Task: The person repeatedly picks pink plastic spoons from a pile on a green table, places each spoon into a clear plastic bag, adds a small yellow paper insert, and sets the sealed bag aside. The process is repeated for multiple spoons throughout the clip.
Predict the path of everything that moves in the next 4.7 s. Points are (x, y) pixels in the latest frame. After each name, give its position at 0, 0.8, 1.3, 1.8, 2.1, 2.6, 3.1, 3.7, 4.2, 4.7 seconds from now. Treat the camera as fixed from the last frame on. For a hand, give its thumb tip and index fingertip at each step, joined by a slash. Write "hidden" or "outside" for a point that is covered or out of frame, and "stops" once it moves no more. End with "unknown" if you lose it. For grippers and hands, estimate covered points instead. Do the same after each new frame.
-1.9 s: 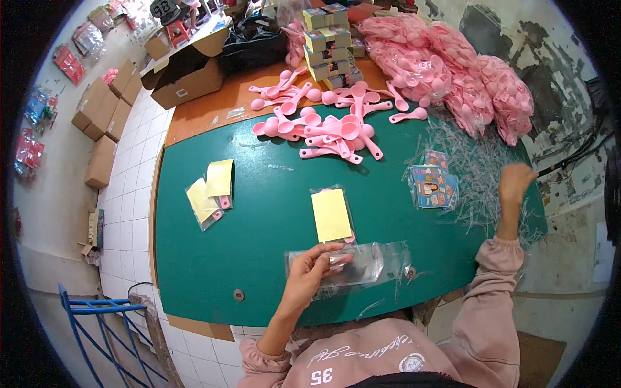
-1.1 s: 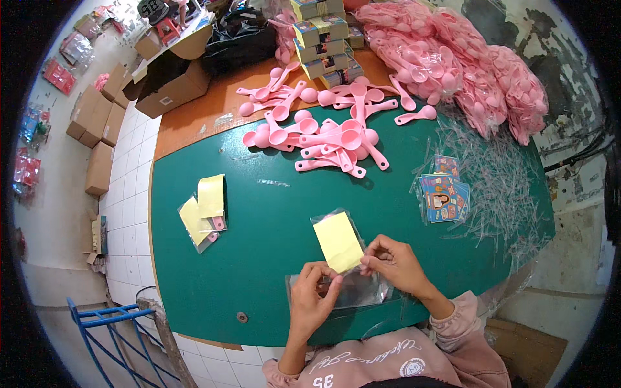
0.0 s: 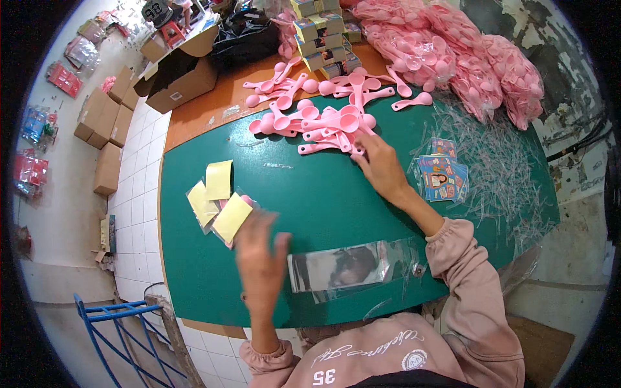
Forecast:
pink plastic spoon: (355, 145) (372, 180) (365, 196) (370, 187) (376, 179) (374, 182) (366, 199) (372, 194) (354, 220) (321, 250)
clear plastic bag: hidden (334, 224) (341, 226) (342, 229) (348, 221) (346, 220) (343, 231) (348, 221) (351, 225) (332, 241)
left hand: (283, 241)/(275, 219) (335, 211)/(331, 204) (341, 215)/(342, 194) (339, 212)/(346, 215) (340, 213)/(348, 217) (339, 213)/(342, 216) (346, 220)/(352, 219) (344, 212)/(352, 207) (347, 216)/(356, 209) (329, 205)/(346, 207)
right hand: (355, 157)/(358, 141) (401, 157)/(394, 151) (384, 171)/(379, 163) (394, 166)/(400, 156) (407, 161)/(413, 151) (408, 161)/(414, 152) (388, 172)/(394, 163) (396, 169)/(401, 160) (369, 192)/(375, 181) (374, 249)/(356, 214)

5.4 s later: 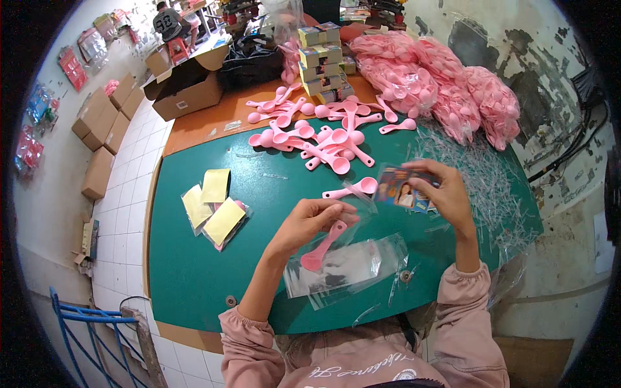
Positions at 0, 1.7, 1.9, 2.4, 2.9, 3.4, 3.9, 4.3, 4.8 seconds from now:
pink plastic spoon: (323, 246) (360, 222) (367, 203) (354, 223) (351, 221) (349, 219) (353, 224) (361, 217) (361, 224)
clear plastic bag: (332, 236) (361, 212) (367, 195) (341, 202) (339, 202) (339, 200) (344, 204) (347, 199) (343, 204)
printed card with yellow back: (400, 188) (359, 208) (367, 192) (340, 195) (339, 196) (339, 194) (344, 198) (347, 194) (342, 201)
left hand: (339, 203)/(351, 207) (331, 224)/(330, 203) (319, 209)/(321, 204) (332, 221)/(349, 229) (330, 230)/(314, 217) (329, 235)/(317, 210) (336, 239)/(328, 203) (330, 239)/(342, 215) (339, 237)/(332, 234)
right hand: (417, 177)/(413, 163) (376, 207)/(387, 205) (383, 197)/(393, 194) (348, 235)/(345, 218) (344, 256)/(341, 238) (341, 248)/(342, 242) (418, 186)/(419, 171) (366, 227)/(366, 218) (360, 224)/(362, 224)

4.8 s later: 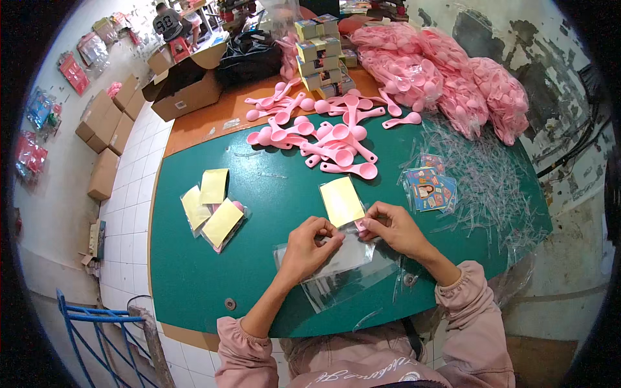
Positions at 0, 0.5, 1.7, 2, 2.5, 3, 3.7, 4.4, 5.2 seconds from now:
pink plastic spoon: (361, 225) (360, 224) (242, 210) stops
clear plastic bag: (343, 204) (340, 202) (226, 195) stops
printed card with yellow back: (342, 201) (340, 199) (225, 192) stops
pink plastic spoon: (351, 170) (351, 170) (370, 210) (381, 226) (372, 186) (356, 209) (324, 241) (319, 249) (322, 255)
clear plastic bag: hidden hidden (349, 253) (343, 224) (349, 220) (346, 225) (331, 222) (329, 240) (333, 250)
printed card with yellow back: hidden hidden hidden hidden hidden hidden (425, 186) (377, 203) (369, 230)
left hand: (339, 238)/(332, 234) (336, 235)/(330, 230) (350, 234)/(344, 230) (338, 220)/(334, 216) (332, 215)/(327, 202) (337, 216)/(340, 210) (318, 197)/(337, 195) (340, 213)/(347, 216) (347, 228)/(351, 227)
right hand: (362, 224)/(363, 224) (362, 219)/(363, 211) (374, 184)/(368, 177) (377, 200)/(379, 190) (392, 167)/(397, 158) (372, 185)/(379, 174) (428, 186)/(438, 172) (384, 192)/(375, 182) (369, 220)/(365, 212)

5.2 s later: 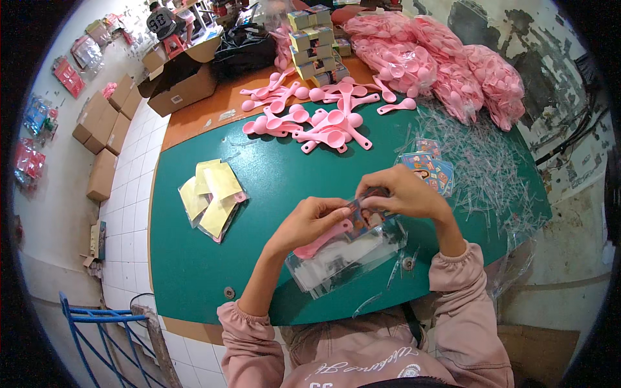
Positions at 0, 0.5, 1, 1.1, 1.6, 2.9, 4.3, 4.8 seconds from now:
pink plastic spoon: (321, 241) (323, 240) (335, 230) (335, 232) (343, 219) (351, 210) (348, 211) (341, 206)
clear plastic bag: (332, 235) (333, 234) (341, 220) (341, 222) (343, 210) (338, 190) (333, 194) (327, 188)
printed card with yellow back: (367, 213) (361, 215) (351, 209) (349, 211) (343, 204) (337, 176) (333, 186) (325, 180)
left hand: (345, 212)/(350, 212) (346, 214)/(343, 183) (331, 226)/(329, 217) (333, 226)/(330, 217) (326, 221)/(326, 204) (344, 228)/(333, 202) (331, 229)/(340, 201) (322, 220)/(340, 208)
right hand: (367, 203)/(363, 195) (368, 211)/(360, 203) (378, 200)/(373, 194) (375, 204)/(367, 196) (376, 199)/(376, 198) (349, 182)/(349, 170) (350, 259)/(352, 249) (390, 202)/(386, 183)

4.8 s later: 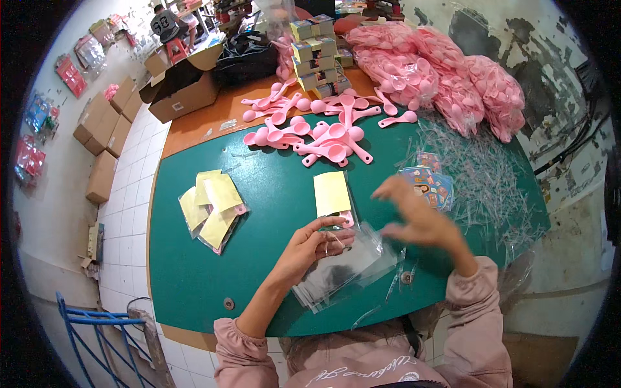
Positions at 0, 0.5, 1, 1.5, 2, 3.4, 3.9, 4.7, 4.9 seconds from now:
pink plastic spoon: (346, 219) (362, 216) (360, 217) (355, 217) (256, 194) stops
clear plastic bag: (333, 201) (346, 198) (341, 196) (338, 195) (238, 180) stops
printed card with yellow back: (332, 193) (344, 192) (339, 192) (337, 190) (237, 177) stops
pink plastic spoon: (356, 148) (356, 148) (356, 148) (356, 148) (372, 137) (364, 206) (331, 252) (326, 247) (329, 244)
clear plastic bag: hidden hidden hidden hidden (352, 255) (351, 219) (339, 238) stops
printed card with yellow back: hidden hidden hidden hidden (441, 187) (441, 187) (441, 187) (399, 184) (386, 205)
left hand: (327, 232)/(345, 220) (339, 238)/(338, 226) (337, 230)/(329, 228) (325, 226)/(323, 205) (346, 239)/(336, 225) (342, 217)/(341, 201) (342, 204)/(359, 214) (345, 206)/(357, 213) (343, 206)/(351, 215)
right hand: (396, 215)/(392, 196) (368, 227)/(369, 220) (364, 214)/(368, 214) (360, 217)/(358, 202) (387, 149)/(388, 141) (380, 178)/(384, 175) (374, 211)/(366, 209) (416, 171)/(408, 159) (390, 187)/(374, 174)

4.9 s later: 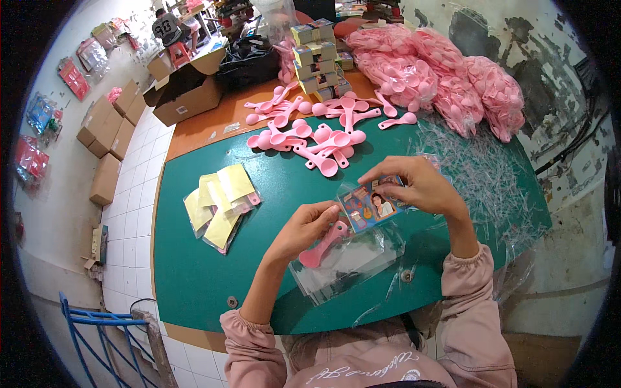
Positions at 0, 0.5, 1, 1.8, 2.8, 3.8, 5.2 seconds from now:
pink plastic spoon: (323, 244) (319, 246) (316, 258) (341, 231) hidden hidden (364, 229)
clear plastic bag: (332, 238) (330, 240) (329, 250) (342, 220) (345, 191) (347, 207) (350, 207)
printed card with yellow back: (373, 204) (358, 211) (355, 232) (339, 216) (344, 182) (340, 200) (347, 202)
left hand: (337, 208)/(344, 217) (340, 212)/(347, 217) (342, 228)/(351, 217) (321, 236)/(323, 197) (298, 221)/(301, 212) (323, 233)/(324, 218) (340, 240)/(337, 236)
right hand: (381, 189)/(365, 177) (363, 198)/(362, 185) (355, 222)/(357, 205) (370, 216)/(378, 213) (335, 233)/(336, 227) (341, 255)/(343, 246) (369, 233)/(371, 227)

